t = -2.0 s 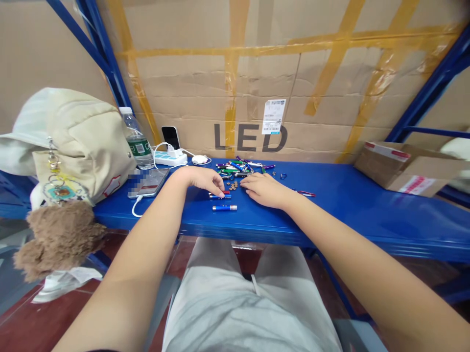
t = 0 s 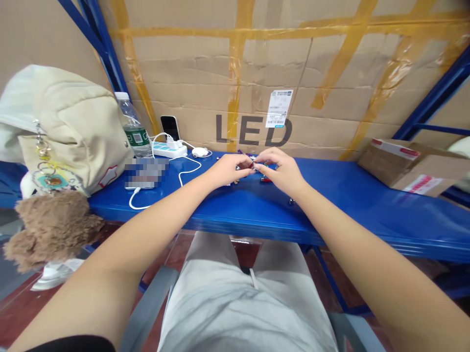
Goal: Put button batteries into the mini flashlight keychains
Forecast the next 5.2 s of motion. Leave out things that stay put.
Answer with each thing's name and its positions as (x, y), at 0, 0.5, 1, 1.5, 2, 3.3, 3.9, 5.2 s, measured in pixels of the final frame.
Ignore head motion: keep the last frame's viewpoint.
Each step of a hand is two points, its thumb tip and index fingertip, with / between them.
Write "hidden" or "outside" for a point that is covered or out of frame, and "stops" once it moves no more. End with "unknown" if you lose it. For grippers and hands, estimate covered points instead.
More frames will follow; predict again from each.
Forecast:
red mini flashlight body: (244, 166) (243, 165) (237, 156) (240, 163) (242, 167) (233, 164) stops
left hand: (254, 172)/(251, 172) (251, 168)/(249, 169) (243, 158)/(241, 157) (244, 167)/(242, 166) (247, 171)/(245, 173) (239, 164)/(237, 164) stops
right hand: (255, 165)/(253, 163) (254, 167)/(252, 160) (243, 184)/(237, 184) (247, 181)/(246, 183) (251, 165)/(251, 166) (243, 174)/(240, 176) (241, 175)/(236, 176) (234, 179)/(231, 181)

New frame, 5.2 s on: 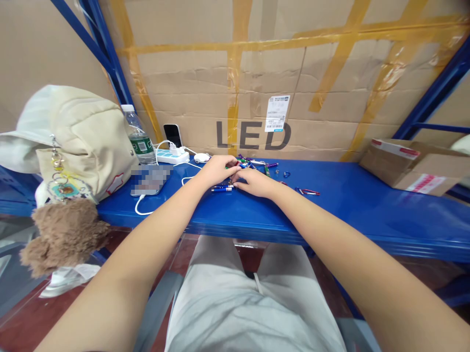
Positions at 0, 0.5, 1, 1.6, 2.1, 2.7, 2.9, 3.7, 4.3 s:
end cap with blue carabiner: hidden hidden hidden hidden hidden hidden hidden (267, 165) (249, 168)
left hand: (240, 167)/(238, 169) (239, 166)/(236, 169) (238, 167)/(235, 170) (239, 168)/(237, 169) (244, 172)/(240, 174) (242, 172)/(238, 173) (242, 172)/(239, 173) (244, 172)/(244, 174) (246, 173)/(247, 175)
right hand: (236, 183)/(233, 185) (234, 182)/(231, 185) (232, 181)/(228, 183) (242, 170)/(241, 171) (243, 167)/(241, 165) (275, 173)/(273, 174) (280, 174)/(277, 176) (267, 166)/(266, 168) (247, 167)/(248, 168)

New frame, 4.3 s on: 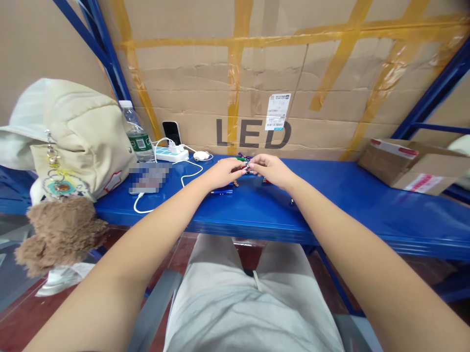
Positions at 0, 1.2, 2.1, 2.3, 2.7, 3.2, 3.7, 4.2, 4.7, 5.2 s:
end cap with red carabiner: (313, 191) (313, 191) (313, 191) (313, 191) (313, 191) (313, 191) (312, 190) (311, 190) (311, 189) (280, 159)
end cap with blue carabiner: (249, 166) (249, 167) (252, 169) (251, 167) (251, 166) (254, 168) (252, 167) (260, 161) (297, 189) (297, 189)
left hand: (246, 171)/(247, 174) (246, 170)/(248, 171) (247, 170)/(246, 171) (246, 170)/(248, 171) (248, 172)/(247, 176) (248, 170)/(251, 168) (249, 169)/(250, 173) (250, 168)/(249, 172) (247, 165)/(246, 169) (245, 158)/(239, 166)
right hand: (248, 166)/(249, 166) (250, 166)/(250, 166) (250, 169)/(253, 170) (250, 164)/(254, 170) (248, 162)/(256, 171) (250, 159)/(256, 171) (251, 161)/(257, 172) (259, 160)/(265, 171) (309, 195)/(313, 194) (274, 164)/(279, 167)

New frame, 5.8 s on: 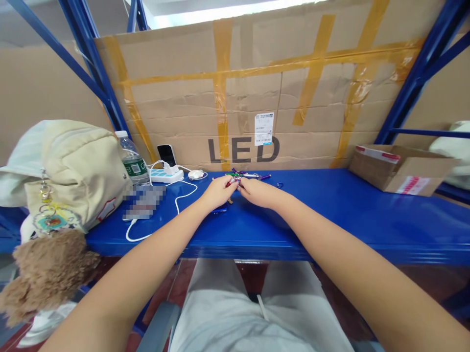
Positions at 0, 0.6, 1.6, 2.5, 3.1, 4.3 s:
red mini flashlight body: (230, 183) (231, 186) (234, 184) (225, 180) (232, 173) (230, 177)
end cap with red carabiner: (239, 183) (239, 183) (240, 182) (240, 176) (240, 173) (241, 180)
left hand: (237, 182)/(233, 188) (236, 189)/(232, 194) (237, 184)/(232, 186) (229, 181)/(231, 180) (237, 173)/(231, 176) (235, 180)/(232, 176)
right hand: (238, 187)/(240, 189) (242, 183)/(244, 186) (238, 184)/(240, 185) (247, 180)/(249, 184) (237, 178)/(238, 178) (240, 177)/(242, 184)

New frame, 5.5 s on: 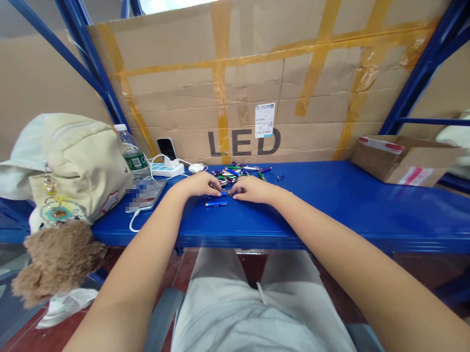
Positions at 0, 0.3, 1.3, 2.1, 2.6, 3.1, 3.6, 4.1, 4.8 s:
blue mini flashlight body: (221, 193) (222, 193) (226, 184) (231, 180) (230, 182) (230, 180) (227, 179) (228, 180) (207, 159)
left hand: (220, 195)/(222, 193) (220, 196)/(223, 194) (227, 189)/(227, 189) (224, 184)/(228, 183) (233, 187)/(235, 183) (230, 185)/(233, 180) (227, 183)/(230, 179) (230, 185)/(233, 182) (210, 164)/(210, 158)
right hand: (236, 196)/(230, 196) (232, 197)/(233, 197) (236, 184)/(235, 184) (238, 181)/(239, 182) (237, 180)/(237, 178) (237, 180)/(237, 177) (234, 190)/(232, 193) (233, 177)/(236, 178) (210, 192)/(210, 191)

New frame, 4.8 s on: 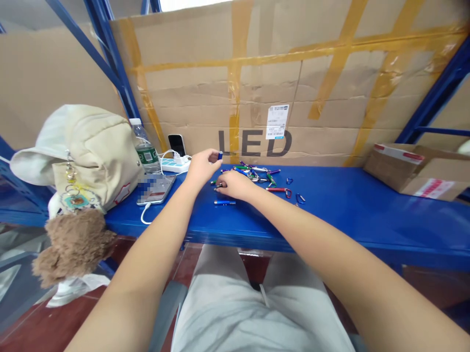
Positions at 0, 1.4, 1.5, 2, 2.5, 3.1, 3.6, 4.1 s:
blue mini flashlight body: (219, 156) (240, 176) (240, 177) (237, 177) (237, 178) (244, 182) (250, 182) (253, 179)
end cap with blue carabiner: (300, 199) (300, 199) (300, 199) (300, 199) (294, 198) (262, 178) (257, 180) (259, 181)
left hand: (222, 161)/(222, 156) (241, 182)/(244, 179) (241, 182)/(244, 178) (238, 182)/(241, 178) (238, 182)/(241, 178) (246, 189)/(249, 185) (249, 186)/(253, 185) (248, 180)/(255, 179)
right hand: (219, 189)/(219, 189) (248, 175)/(245, 175) (249, 175)/(245, 176) (277, 182)/(278, 182) (287, 203)/(302, 206) (262, 179)/(266, 182) (255, 181)/(259, 184) (255, 180)/(262, 185)

